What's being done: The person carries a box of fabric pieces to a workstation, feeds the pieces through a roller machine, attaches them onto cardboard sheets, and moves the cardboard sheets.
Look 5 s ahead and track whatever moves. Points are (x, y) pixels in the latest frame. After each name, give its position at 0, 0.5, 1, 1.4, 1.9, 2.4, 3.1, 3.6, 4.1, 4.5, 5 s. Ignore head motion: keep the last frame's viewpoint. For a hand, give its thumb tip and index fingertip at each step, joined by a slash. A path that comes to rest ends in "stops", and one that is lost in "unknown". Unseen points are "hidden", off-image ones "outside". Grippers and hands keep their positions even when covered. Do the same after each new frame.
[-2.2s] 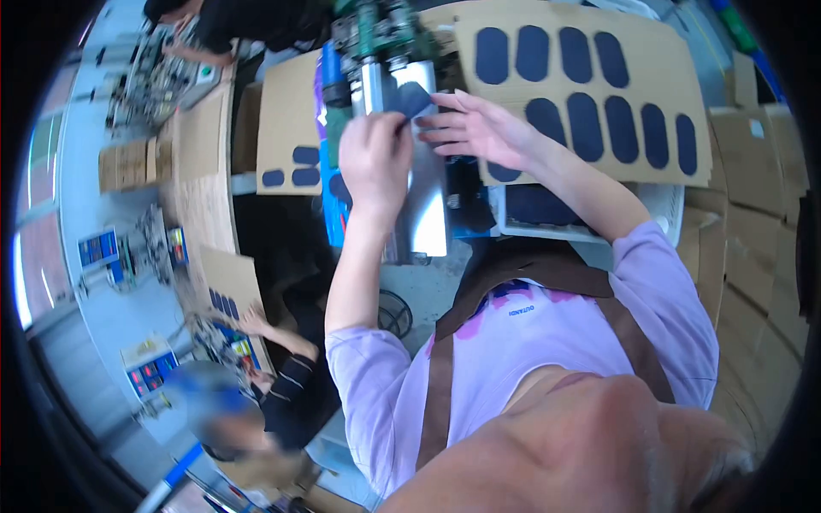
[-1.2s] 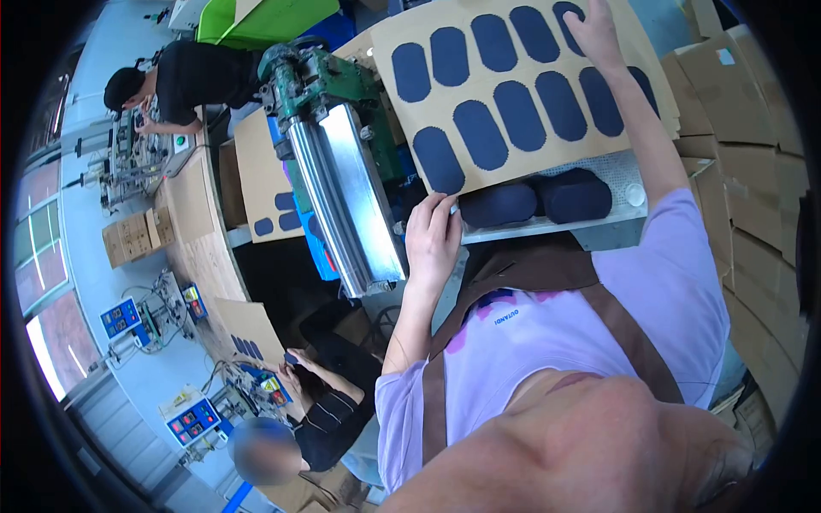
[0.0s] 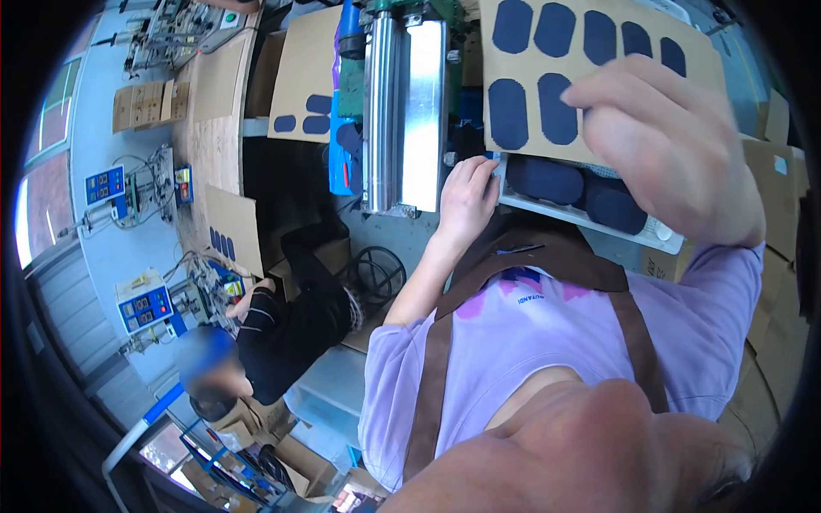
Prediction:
dark oval fabric piece: hidden hidden hidden hidden hidden hidden (532, 171) (526, 181) (509, 157) (449, 64) (425, 70)
left hand: (496, 180)/(494, 165) (495, 188)/(495, 168) (500, 192)/(498, 174) (499, 192)/(497, 174) (505, 181)/(503, 160) (499, 172)/(497, 151) (541, 206)/(539, 196) (521, 169)/(536, 175) (484, 149)/(484, 130) (351, 81)/(345, 65) (359, 81)/(365, 69)
right hand: (614, 134)/(590, 114) (648, 180)/(602, 140) (691, 278)/(676, 261) (693, 292)/(682, 278) (695, 289)/(684, 278) (699, 192)/(689, 173) (555, 193)/(554, 188) (547, 196)/(541, 189) (528, 145)/(521, 147) (467, 55)/(462, 51) (433, 64)/(435, 59)

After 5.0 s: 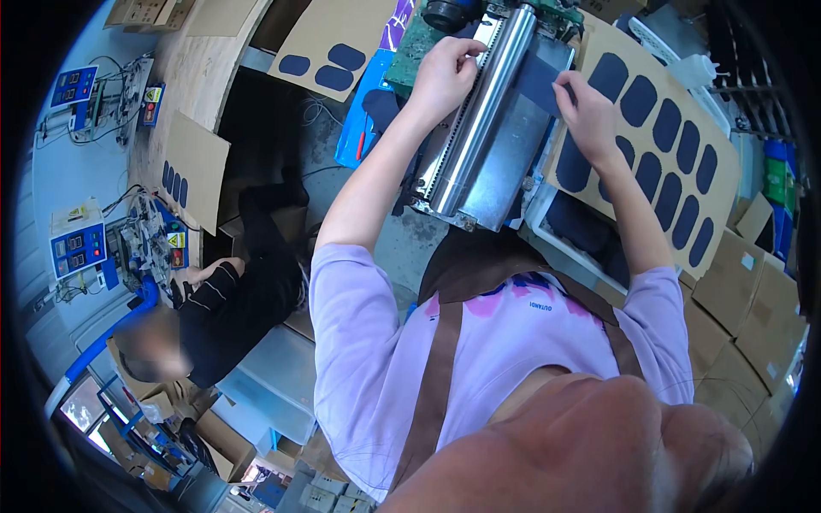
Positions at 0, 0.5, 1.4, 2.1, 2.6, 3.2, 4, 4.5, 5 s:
dark oval fabric piece: (706, 168) (706, 168) (706, 168) (706, 168) (706, 168) (704, 178) (711, 215) (732, 253) (681, 145)
dark oval fabric piece: (539, 85) (529, 80) (584, 118) (720, 187) (721, 185) (723, 203) (725, 228) (746, 265) (738, 173)
cardboard sheet with fabric ovals: (657, 151) (657, 151) (657, 151) (657, 151) (657, 151) (662, 170) (660, 202) (678, 249) (488, 161)
left hand: (470, 58)/(482, 49) (482, 51)/(475, 47) (586, 151)/(603, 142) (595, 232)/(609, 211) (568, 217)/(560, 182) (559, 194)/(561, 177) (557, 249)/(568, 221) (540, 324)/(558, 294) (310, 394)/(296, 375)
right hand: (559, 87)/(563, 84) (542, 78)/(538, 66) (629, 131)/(592, 110) (737, 197)/(732, 185) (732, 243)/(730, 236) (705, 278)/(700, 273) (709, 299)/(706, 288) (733, 331)/(733, 315) (741, 295)/(742, 257)

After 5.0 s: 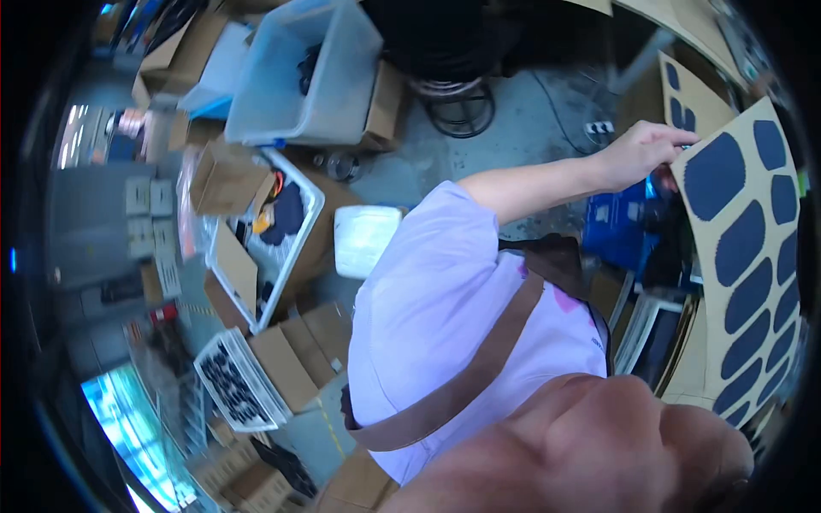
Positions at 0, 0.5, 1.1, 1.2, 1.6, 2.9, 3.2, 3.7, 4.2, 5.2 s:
dark oval fabric piece: (781, 346) hidden hidden hidden hidden (714, 40) stops
dark oval fabric piece: (774, 382) hidden hidden hidden hidden (720, 53) stops
cardboard sheet with fabric ovals: (763, 269) (748, 96) hidden hidden hidden (696, 18) stops
blank cardboard sheet: (695, 18) (695, 18) (695, 18) (695, 18) (695, 18) outside outside hidden (769, 191) (700, 364)
left hand: (674, 154)/(698, 146) outside unknown
right hand: (699, 461)/(708, 448) (787, 283)/(788, 269) unknown

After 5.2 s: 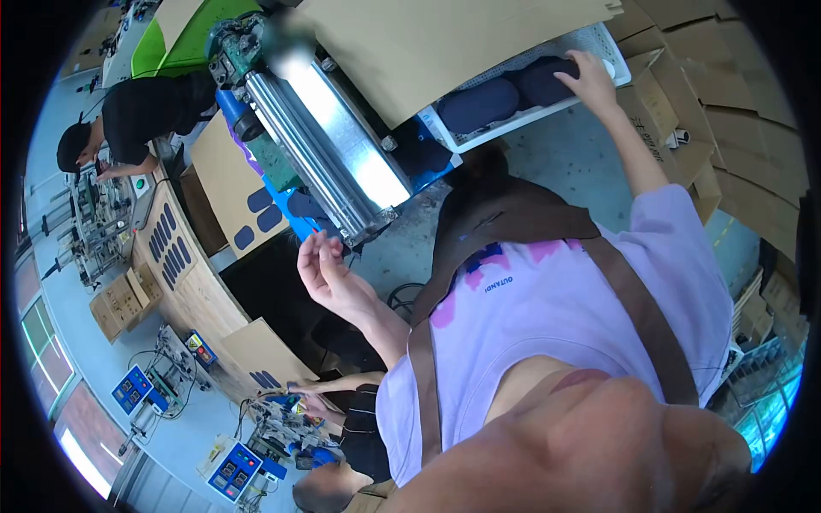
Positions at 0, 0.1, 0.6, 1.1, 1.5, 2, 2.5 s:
dark oval fabric piece: (548, 81) (547, 82) (549, 79) (387, 91) (325, 66) (298, 84) (289, 94)
left hand: (320, 247)/(308, 236) (312, 235)/(302, 223) (292, 207)/(284, 193) (366, 122)/(329, 85) (249, 106)/(239, 98) (258, 132)/(256, 125) (262, 120)/(262, 120)
right hand: (559, 65)/(566, 54) (563, 70)/(568, 62) (572, 61)/(570, 51) (386, 60)/(382, 58) (322, 48)/(330, 46) (290, 77)/(293, 67) (296, 82)/(284, 72)

